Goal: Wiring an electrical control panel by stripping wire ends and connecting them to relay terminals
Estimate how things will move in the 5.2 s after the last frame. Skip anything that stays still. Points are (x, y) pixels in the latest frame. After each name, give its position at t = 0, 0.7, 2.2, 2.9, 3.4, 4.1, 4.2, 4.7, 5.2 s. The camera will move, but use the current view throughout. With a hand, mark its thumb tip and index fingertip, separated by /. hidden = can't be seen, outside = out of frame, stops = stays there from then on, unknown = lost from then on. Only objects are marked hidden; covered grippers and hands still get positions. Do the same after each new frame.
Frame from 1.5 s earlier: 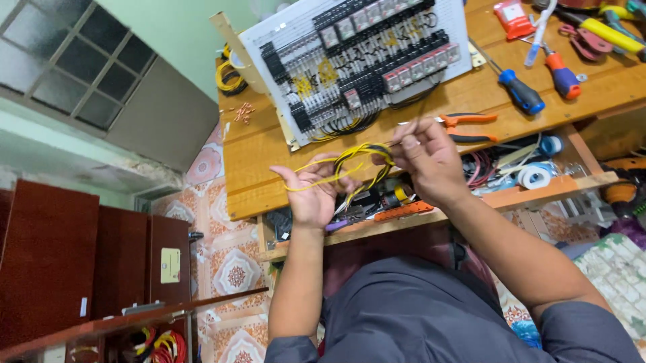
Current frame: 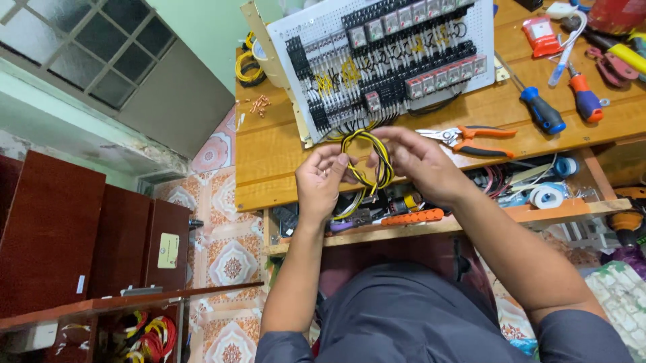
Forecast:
yellow wire: (367, 156) (449, 181) (426, 175) (396, 183) (399, 226) (390, 195) (403, 196) (412, 197) (393, 193)
black wire: (371, 161) (454, 181) (429, 175) (399, 186) (401, 227) (352, 186) (346, 183) (360, 178) (356, 178)
left hand: (345, 155)/(344, 148) (360, 203)/(359, 180) (377, 201)/(368, 182) (378, 182)/(391, 179) (386, 199)/(393, 203) (299, 174)/(314, 193) (287, 174)/(305, 201) (303, 166)/(328, 175) (311, 162)/(327, 169)
right hand: (391, 152)/(370, 137) (469, 169)/(457, 162) (439, 156)/(429, 154) (406, 170)/(393, 150) (405, 208)/(400, 205) (572, 207)/(575, 218) (605, 192)/(588, 205) outside/(616, 216) (530, 242)/(506, 220)

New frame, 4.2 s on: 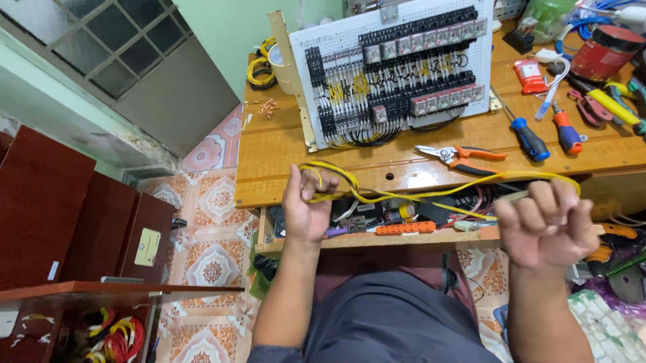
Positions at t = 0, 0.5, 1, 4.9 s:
yellow wire: (404, 196) (410, 199) (391, 196) (421, 263)
black wire: (348, 182) (361, 179) (358, 178) hidden
wooden desk drawer with tools: (421, 219) (421, 219) (421, 219) (409, 230)
left hand: (292, 167)/(307, 195) (308, 162)/(331, 173) (316, 159)/(330, 167) (258, 228)/(266, 233)
right hand: (586, 204)/(570, 215) (627, 225)/(593, 228) (515, 250)/(494, 229) (587, 250)/(556, 230)

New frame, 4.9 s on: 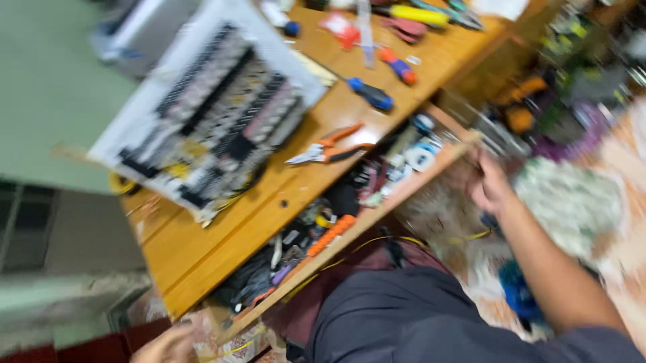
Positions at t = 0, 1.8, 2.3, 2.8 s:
yellow wire: (363, 245) (190, 225) (179, 251) (168, 281)
black wire: hidden (234, 225) (200, 276) (163, 332)
wooden desk drawer with tools: (341, 219) (339, 238) stops
left hand: (189, 325)/(206, 318) outside unknown
right hand: (481, 148)/(453, 143) (380, 208)/(392, 221) unknown

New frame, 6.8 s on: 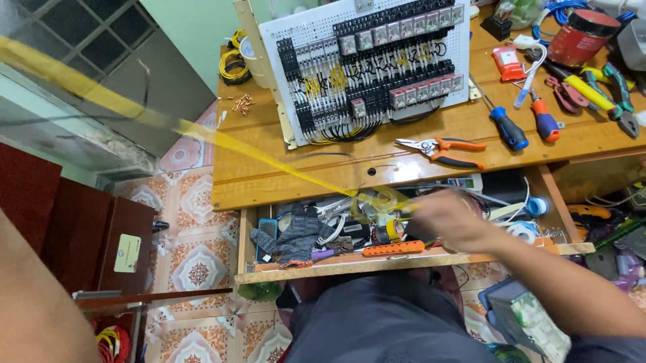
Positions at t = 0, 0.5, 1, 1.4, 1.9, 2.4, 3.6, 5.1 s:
yellow wire: (323, 184) (348, 177) (382, 169) (417, 160) (353, 194) (372, 164) (457, 215) (386, 208)
black wire: hidden hidden (309, 186) (344, 273) (344, 273) (344, 273) (356, 268) (329, 268)

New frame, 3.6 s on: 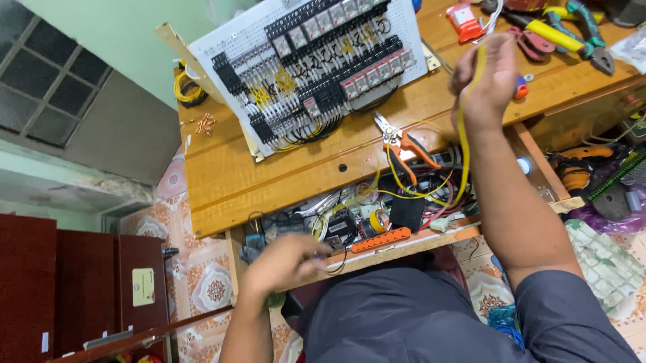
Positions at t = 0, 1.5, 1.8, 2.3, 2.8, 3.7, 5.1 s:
yellow wire: (424, 192) (359, 197) (346, 197) (343, 197) (343, 199) (334, 211) (331, 217)
black wire: (338, 262) (316, 266) stops
orange and black wire stripper: (402, 146) (402, 146) (380, 150) (369, 118) (305, 131) (308, 158) (320, 157)
left hand: (325, 262)/(329, 252) (294, 142)/(302, 145) (294, 142)/(301, 143) (280, 141)/(285, 136) (290, 143)/(291, 145) (299, 148)/(302, 145) (306, 151)/(306, 150)
right hand: (503, 34)/(478, 54) (384, 127)/(387, 124) (403, 156)/(400, 123) (399, 128)/(393, 107) (348, 132)/(325, 92) (334, 161)/(316, 134) (341, 163)/(326, 140)

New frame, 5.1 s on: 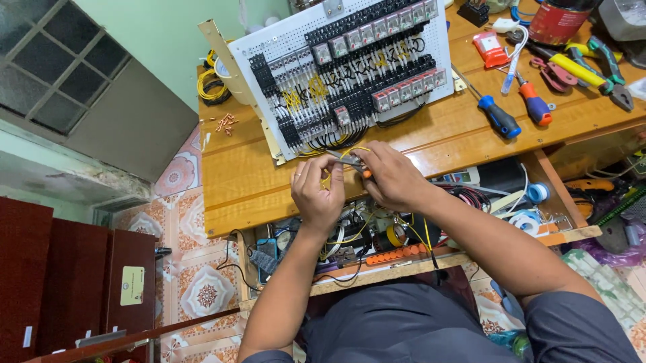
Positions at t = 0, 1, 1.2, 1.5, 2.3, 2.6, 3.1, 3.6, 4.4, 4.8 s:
yellow wire: (358, 230) (358, 230) (357, 230) (358, 231) (355, 239) (355, 250) (352, 252) (354, 251) stops
orange and black wire stripper: (363, 168) (362, 168) (357, 174) (356, 177) (357, 176) (380, 147) (362, 163) (361, 166) (359, 176) (358, 176)
left hand: (339, 161)/(337, 161) (360, 175)/(337, 174) (359, 175)/(334, 177) (357, 177)/(334, 181) (355, 173)/(334, 186) (317, 151)/(324, 146) (325, 155)/(328, 147) (339, 162)/(338, 161) (358, 171)/(335, 177) (354, 171)/(330, 180)
right hand: (366, 176)/(354, 153) (364, 181)/(351, 154) (358, 189)/(347, 165) (356, 193)/(347, 171) (359, 192)/(350, 172) (381, 164)/(369, 132) (369, 175)/(353, 146) (359, 178)/(346, 151) (359, 190)/(347, 167) (359, 191)/(346, 167)

